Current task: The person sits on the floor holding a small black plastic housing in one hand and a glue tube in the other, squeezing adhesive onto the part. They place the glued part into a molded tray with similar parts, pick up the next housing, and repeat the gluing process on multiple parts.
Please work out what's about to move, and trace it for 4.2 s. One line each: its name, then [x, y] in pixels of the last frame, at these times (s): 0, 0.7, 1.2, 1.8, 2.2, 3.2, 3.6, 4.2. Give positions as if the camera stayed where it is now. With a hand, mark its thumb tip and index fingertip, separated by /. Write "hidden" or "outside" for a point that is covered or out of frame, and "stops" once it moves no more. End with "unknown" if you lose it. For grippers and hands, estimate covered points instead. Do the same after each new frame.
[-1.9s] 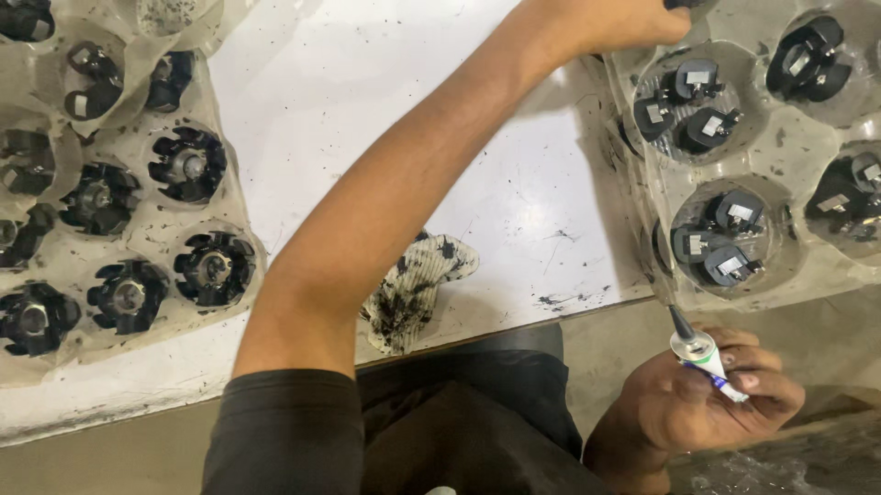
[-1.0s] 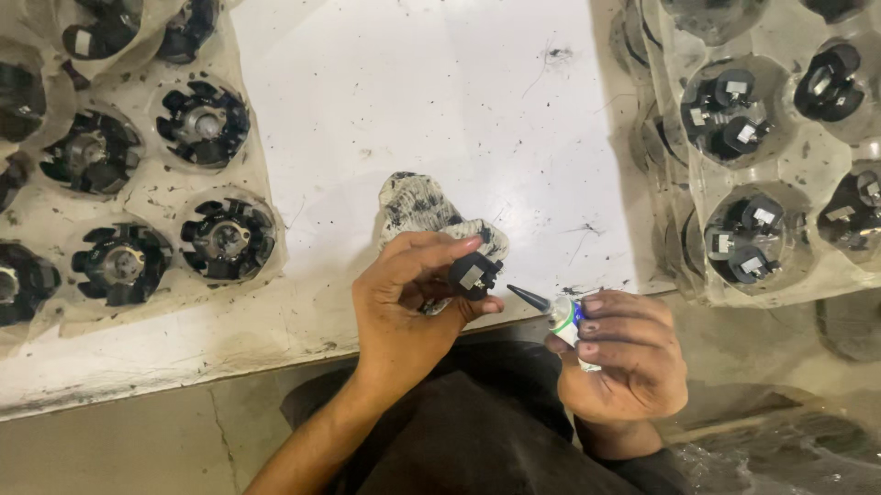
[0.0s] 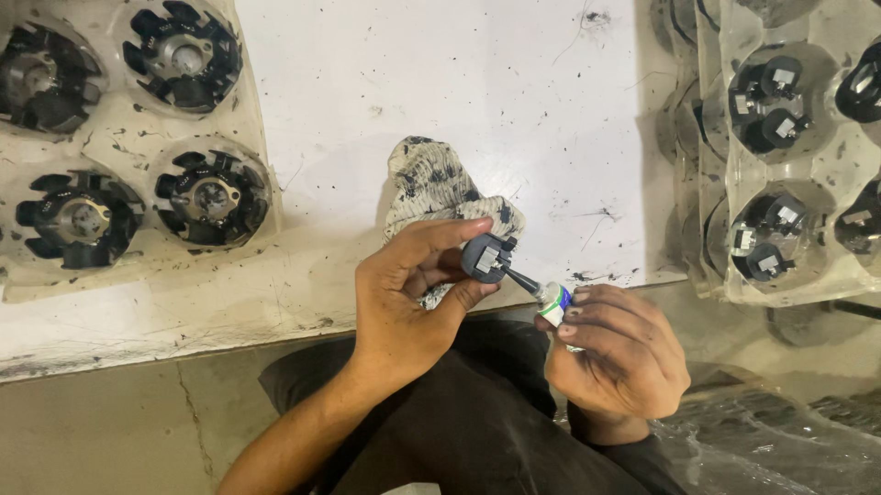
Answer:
glue tube with nozzle: [555, 304] [543, 294] [606, 288] [582, 309] [580, 298] [616, 298] [619, 298] [585, 278]
small black plastic housing: [486, 258] [468, 246] [501, 258] [514, 256] [517, 256] [516, 201] [614, 79] outside
left hand: [486, 282]/[485, 227] [483, 277]/[475, 222] [499, 288]/[502, 235] [502, 283]/[514, 243] [509, 285]/[526, 244] [506, 242]/[505, 187] unknown
right hand: [556, 304]/[574, 327] [541, 296]/[564, 317] [595, 308]/[637, 281] [552, 347]/[586, 325] [574, 305]/[591, 309] [591, 298]/[638, 307] [602, 301]/[642, 315] [570, 292]/[609, 292]

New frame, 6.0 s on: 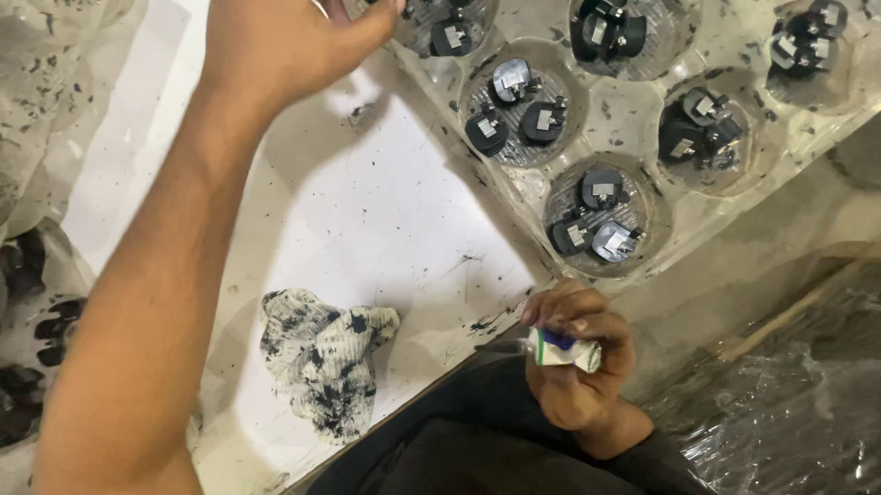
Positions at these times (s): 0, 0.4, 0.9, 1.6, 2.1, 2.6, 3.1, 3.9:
glue tube with nozzle: [553, 348] [511, 344] [494, 402] [514, 435] [517, 434] [516, 438] [517, 413] [495, 416]
small black plastic housing: hidden [354, 340] [414, 388] [439, 430] [442, 424] [436, 424] [399, 369] [411, 378]
right hand: [560, 366]/[578, 331] [506, 362]/[547, 340] [500, 435]/[534, 389] [500, 448]/[549, 454] [503, 448]/[550, 459] [501, 452]/[546, 466] [509, 435]/[558, 426] [479, 432]/[519, 437]

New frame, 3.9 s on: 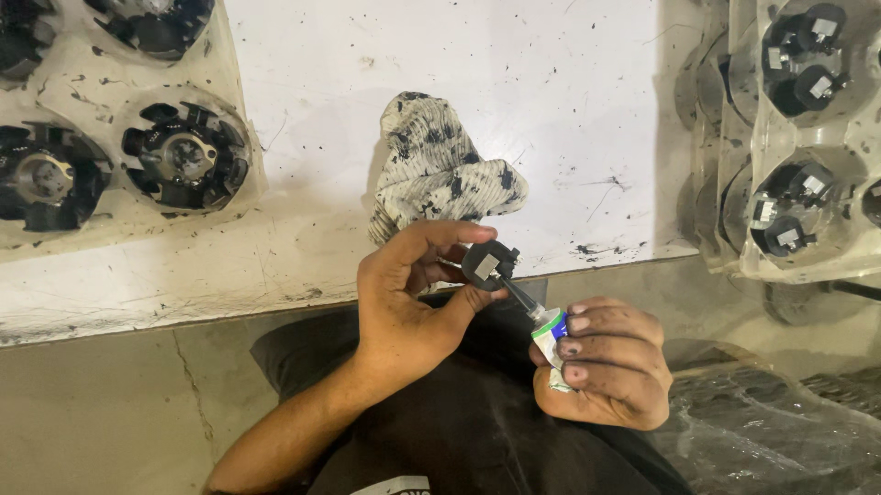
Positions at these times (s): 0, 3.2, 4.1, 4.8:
glue tube with nozzle: [552, 338] [604, 275] [556, 296] [556, 295]
right hand: [524, 346]/[572, 365] [599, 287]/[622, 285] [536, 304]/[582, 309] [539, 295]/[580, 309]

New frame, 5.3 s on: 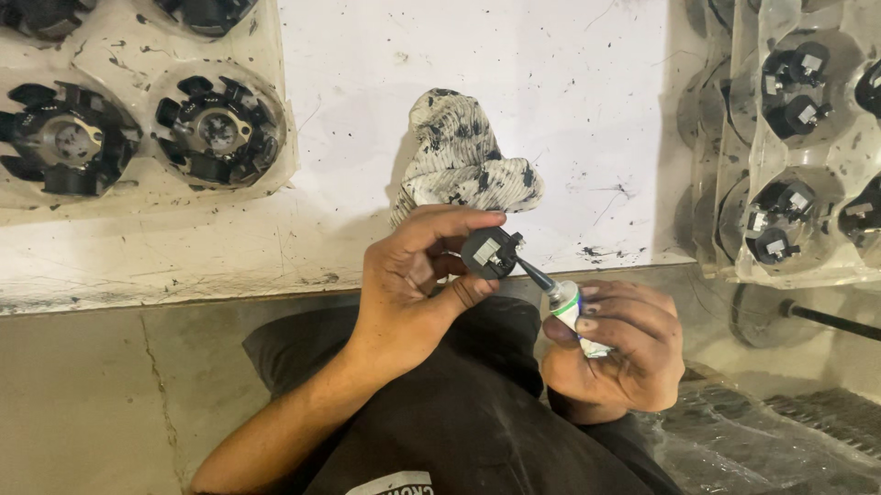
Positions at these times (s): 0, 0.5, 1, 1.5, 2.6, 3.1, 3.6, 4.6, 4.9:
glue tube with nozzle: [569, 305] [570, 307] [564, 305] [568, 293] [633, 330] [598, 309] [601, 315] [707, 355] [699, 321]
small black plastic housing: [490, 253] [515, 274] [509, 271] [499, 249] [877, 52] hidden hidden outside outside
small black plastic housing: [859, 213] [859, 213] [859, 213] [859, 213] [859, 213] [859, 213] [859, 213] [851, 175] [849, 164]
left hand: [497, 280]/[494, 220] [507, 301]/[512, 249] [489, 289]/[513, 251] [492, 278]/[482, 223] [640, 119]/[686, 57] [696, 15]/outside [732, 40]/outside [777, 193]/[801, 175] [815, 210]/[819, 156]
right hand: [553, 307]/[589, 318] [554, 306]/[590, 321] [551, 304]/[584, 318] [556, 290]/[590, 301] [625, 336]/[651, 341] [585, 314]/[621, 322] [589, 325]/[624, 331] [687, 337]/[690, 343] [704, 306]/[704, 316]

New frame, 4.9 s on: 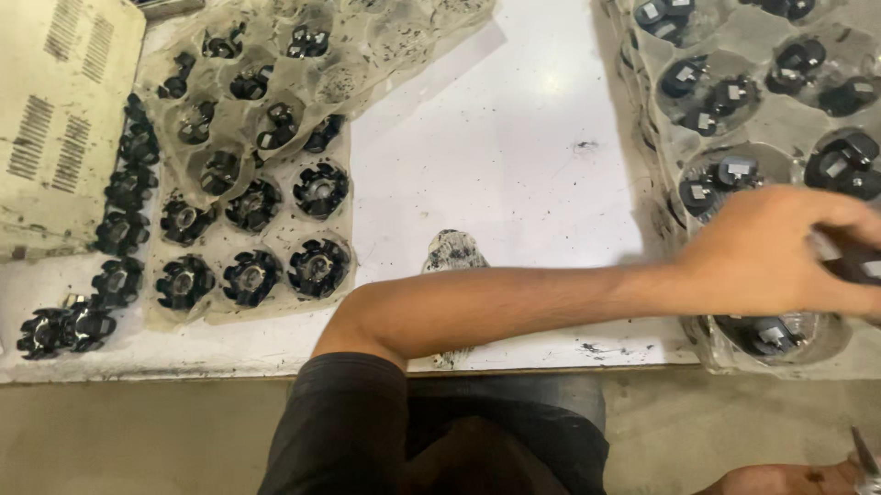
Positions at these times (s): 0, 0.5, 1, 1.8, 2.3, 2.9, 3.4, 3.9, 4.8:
glue tube with nozzle: [871, 481] [691, 424] [608, 412] [595, 409] [723, 482] outside outside outside [610, 418]
small black plastic housing: [856, 261] [583, 332] [541, 358] [534, 362] [560, 343] outside outside stops
small black plastic housing: outside outside outside outside outside outside outside outside [552, 355]
left hand: [869, 313]/[864, 257] [595, 364]/[598, 307] [530, 367]/[560, 345] [516, 367]/[562, 358] [558, 367]/[568, 324] outside outside outside [549, 377]/[559, 328]
right hand: [868, 457]/[880, 474] [681, 428]/[724, 427] [588, 412]/[617, 424] [590, 415]/[609, 417] [707, 485]/outside outside outside outside [588, 416]/[630, 429]

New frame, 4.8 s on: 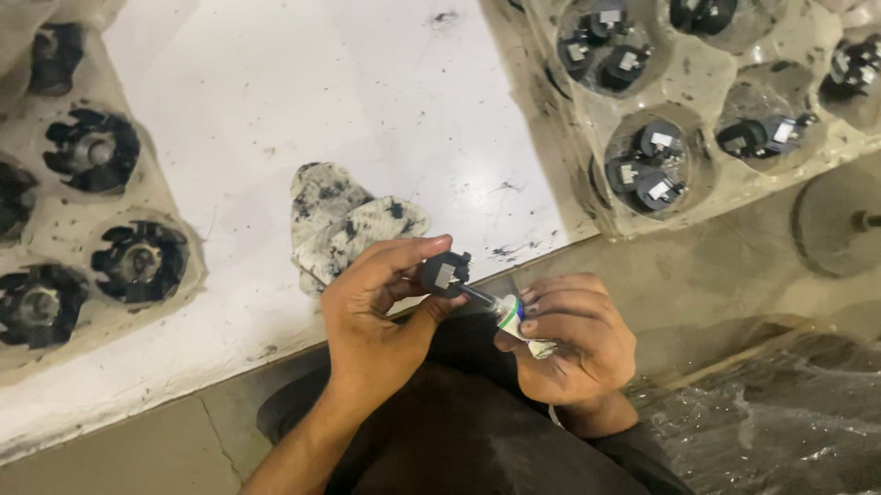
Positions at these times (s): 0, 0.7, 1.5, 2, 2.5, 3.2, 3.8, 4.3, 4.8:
glue tube with nozzle: [513, 318] [509, 313] [500, 317] [542, 305] [520, 328] [515, 343] [519, 297] [498, 316] [498, 318]
small black plastic housing: [445, 274] [416, 283] [413, 279] [442, 291] [436, 301] [437, 316] [432, 300] stops
left hand: [448, 296]/[444, 243] [437, 301]/[426, 250] [435, 300]/[421, 246] [450, 311]/[461, 261] [436, 319]/[462, 271] [432, 324]/[471, 286] [422, 310]/[455, 275] [428, 314]/[449, 275] [440, 313]/[455, 276]
right hand: [493, 322]/[534, 323] [504, 313]/[527, 321] [500, 317]/[517, 326] [535, 327]/[579, 304] [515, 352]/[543, 332] [505, 349]/[522, 346] [513, 324]/[552, 301] [497, 320]/[513, 320] [501, 317]/[514, 325]

